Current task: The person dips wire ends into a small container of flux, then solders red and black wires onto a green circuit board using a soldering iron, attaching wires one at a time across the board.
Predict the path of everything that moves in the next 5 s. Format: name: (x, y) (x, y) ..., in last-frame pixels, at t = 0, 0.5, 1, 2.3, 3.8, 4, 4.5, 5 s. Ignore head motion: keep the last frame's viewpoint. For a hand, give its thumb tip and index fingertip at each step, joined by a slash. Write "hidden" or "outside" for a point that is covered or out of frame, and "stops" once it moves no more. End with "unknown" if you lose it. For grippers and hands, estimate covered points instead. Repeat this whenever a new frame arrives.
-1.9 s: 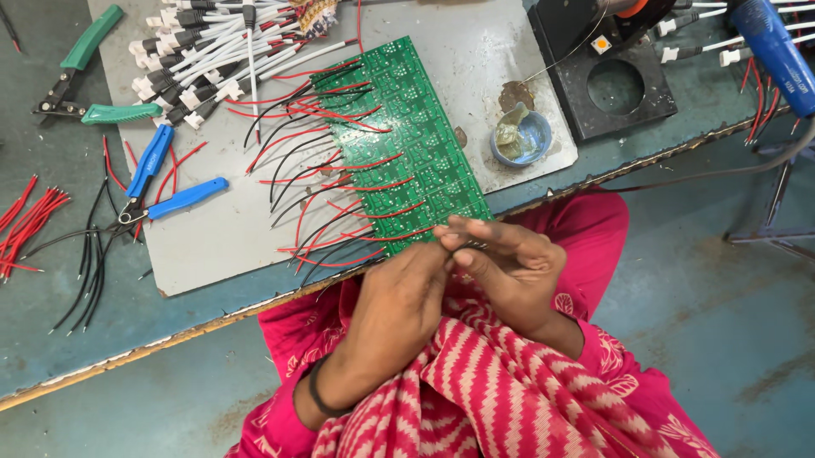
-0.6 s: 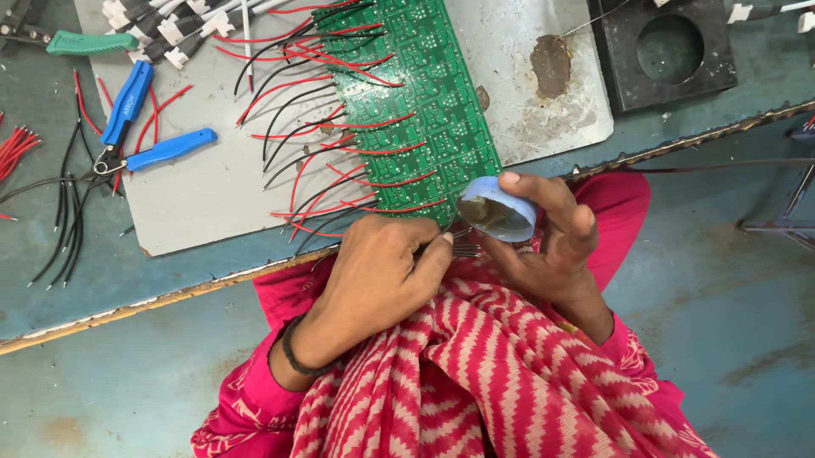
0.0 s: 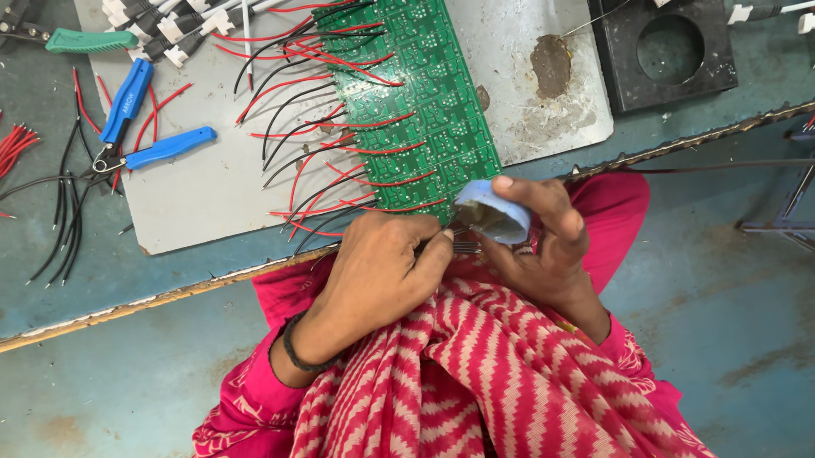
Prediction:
small blue flux container: (492, 212) (496, 210) (483, 216) (512, 193) (488, 203) (494, 200) (478, 212) (474, 216)
bunch of short black wires: (451, 243) (432, 235) (431, 234) (397, 226) (402, 233) (395, 229) (394, 233) (407, 238)
left hand: (446, 237)/(429, 255) (438, 227)/(416, 244) (437, 229)/(418, 244) (418, 219)/(401, 223) (409, 238)/(393, 243) (407, 234)/(397, 235) (410, 238)/(394, 237) (419, 242)/(402, 243)
right hand: (475, 217)/(553, 203) (475, 221)/(587, 210) (469, 220)/(533, 206) (488, 207)/(614, 189) (467, 215)/(582, 205) (469, 215)/(592, 196) (458, 226)/(577, 210) (456, 230)/(571, 214)

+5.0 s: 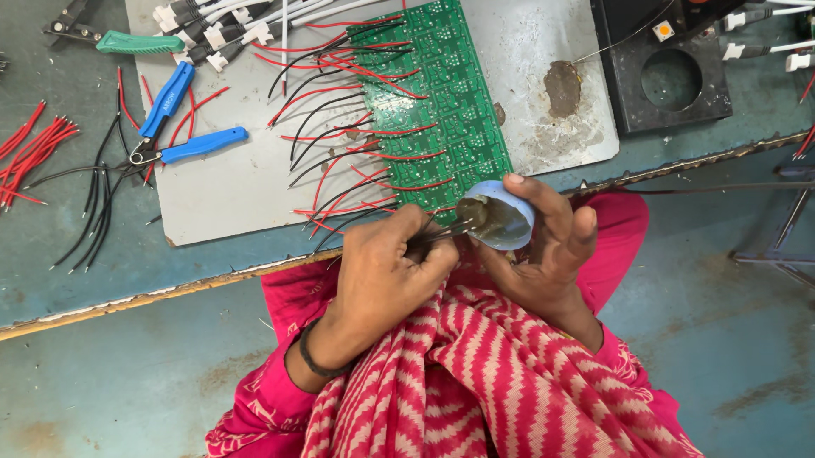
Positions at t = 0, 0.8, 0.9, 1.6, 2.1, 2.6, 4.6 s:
small blue flux container: (495, 216) (505, 208) (506, 206) (492, 216) (493, 212) (551, 122) (551, 122)
bunch of short black wires: (430, 235) (417, 225) (417, 225) (427, 222) (424, 220) (272, 221) (316, 81)
left hand: (442, 240)/(426, 240) (431, 230)/(418, 229) (433, 228)/(418, 227) (434, 232)/(418, 224) (430, 232)/(414, 224) (286, 217)/(283, 216) (315, 92)/(315, 68)
right hand: (473, 233)/(591, 212) (480, 222)/(603, 204) (480, 224)/(604, 198) (467, 236)/(585, 205) (470, 233)/(586, 198) (549, 149)/(674, 87) unknown

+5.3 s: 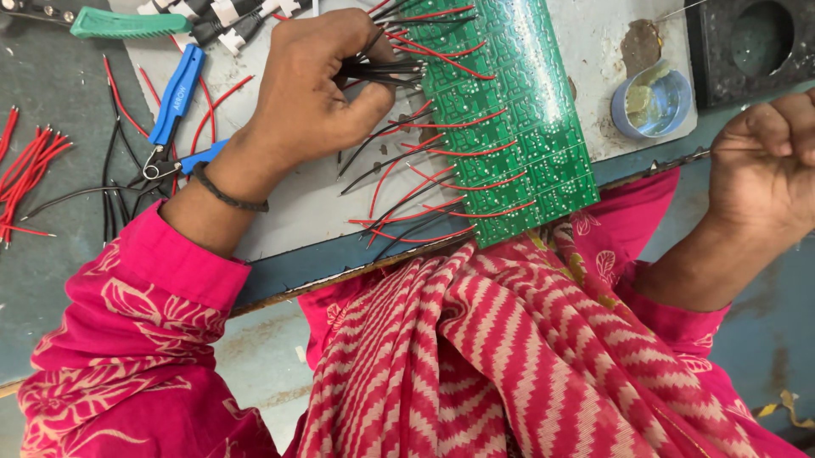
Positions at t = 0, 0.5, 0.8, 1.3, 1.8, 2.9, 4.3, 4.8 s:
bunch of short black wires: (379, 71) outside (402, 7) (410, 33) (410, 27) (417, 40) (421, 65) (418, 65)
blue-handled soldering iron: hidden outside (661, 99) (711, 102) (689, 77) (676, 84) (653, 71) (651, 59)
green circuit board with wires: (497, 104) (497, 104) (496, 102) (493, 120) stops
left hand: (369, 82)/(368, 68) (411, 0)/outside (398, 17)/outside (424, 46)/(433, 15) (423, 45)/(419, 38) (428, 56)/(425, 39) (433, 78)/(421, 62) (433, 77)/(421, 59)
right hand: outside outside/(799, 108) (693, 146)/(678, 85) (768, 127)/(725, 80) (724, 59)/(706, 65) (709, 67)/(699, 69) (641, 34)/(631, 55) (678, 20)/(654, 51)

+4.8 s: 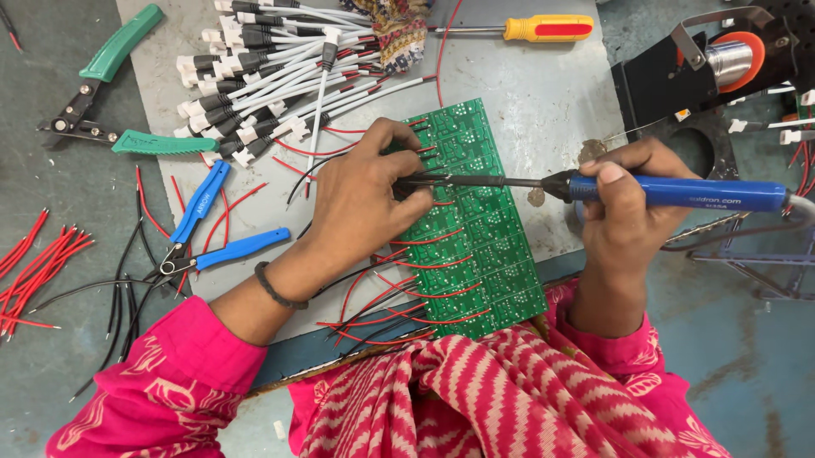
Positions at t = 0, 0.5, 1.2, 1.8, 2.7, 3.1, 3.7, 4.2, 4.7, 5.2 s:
blue-handled soldering iron: (599, 190) (593, 218) (798, 225) (794, 128) (776, 143) (700, 193) (600, 198) (599, 196) (617, 203) (629, 201)
right hand: (614, 166)/(600, 182) (604, 199)/(592, 205) outside/(803, 209) (792, 102)/(764, 114) (780, 121)/(759, 130) (731, 173)/(703, 182) (607, 178)/(590, 186) (607, 176)/(591, 186) (631, 183)/(610, 191) (651, 183)/(627, 189)

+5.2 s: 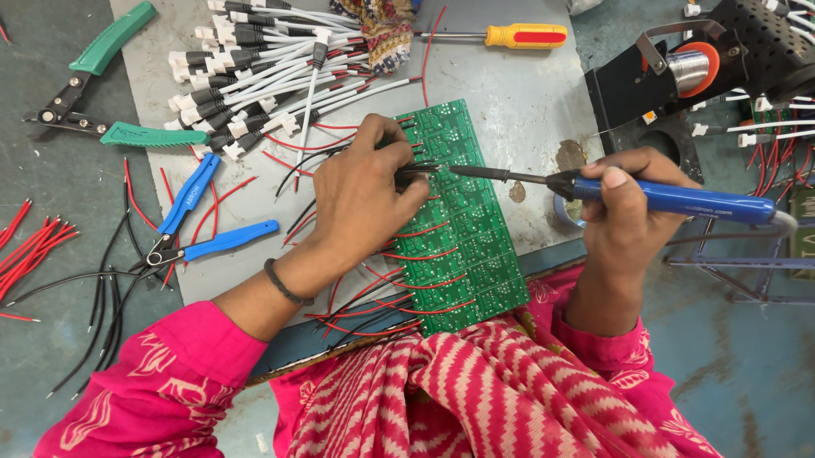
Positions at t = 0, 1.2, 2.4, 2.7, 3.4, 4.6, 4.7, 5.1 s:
bunch of short black wires: (411, 172) (426, 224) (439, 223) stops
blue-handled soldering iron: (601, 190) (640, 229) (595, 223) (611, 209) (745, 191) (717, 177) (723, 177) (738, 160)
left hand: (421, 181)/(406, 170) (426, 229)/(429, 206) (429, 231)/(428, 206) stops
right hand: (619, 171)/(599, 179) (670, 216)/(654, 216) (582, 207)/(572, 208) (619, 187)/(604, 190) (773, 174)/(757, 176) (707, 153)/(701, 155) (713, 151)/(703, 155) (744, 138)/(725, 145)

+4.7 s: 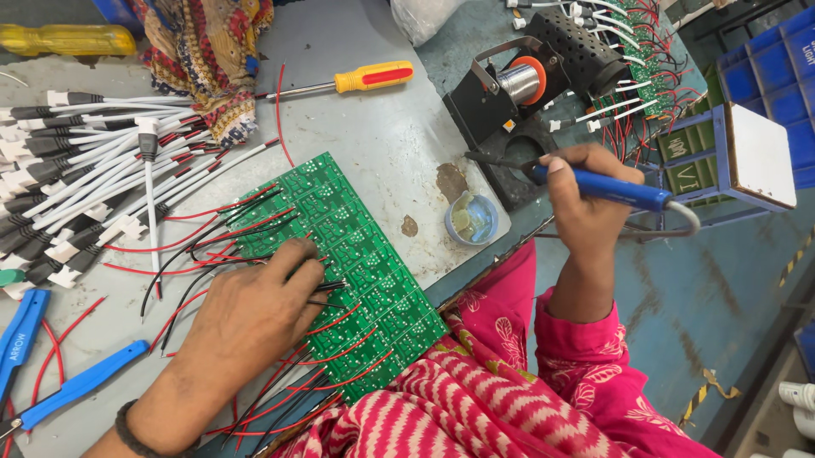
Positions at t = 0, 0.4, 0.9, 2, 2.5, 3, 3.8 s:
bunch of short black wires: (326, 289) (328, 287) (327, 288) (333, 322) (340, 320) stops
blue-handled soldering iron: (569, 179) (579, 159) (571, 172) (522, 253) (495, 276) (486, 281) (491, 264)
left hand: (323, 301)/(313, 277) (324, 300)/(313, 275) (323, 300)/(312, 275) (323, 330)/(321, 303) (334, 325)/(318, 310) (336, 328)/(323, 309) (337, 327)/(327, 305)
right hand: (554, 159)/(549, 163) (577, 140)/(566, 147) (562, 154)/(558, 158) (535, 244)/(545, 233) (502, 267)/(496, 258) (489, 273)/(483, 267) (495, 248)/(513, 230)

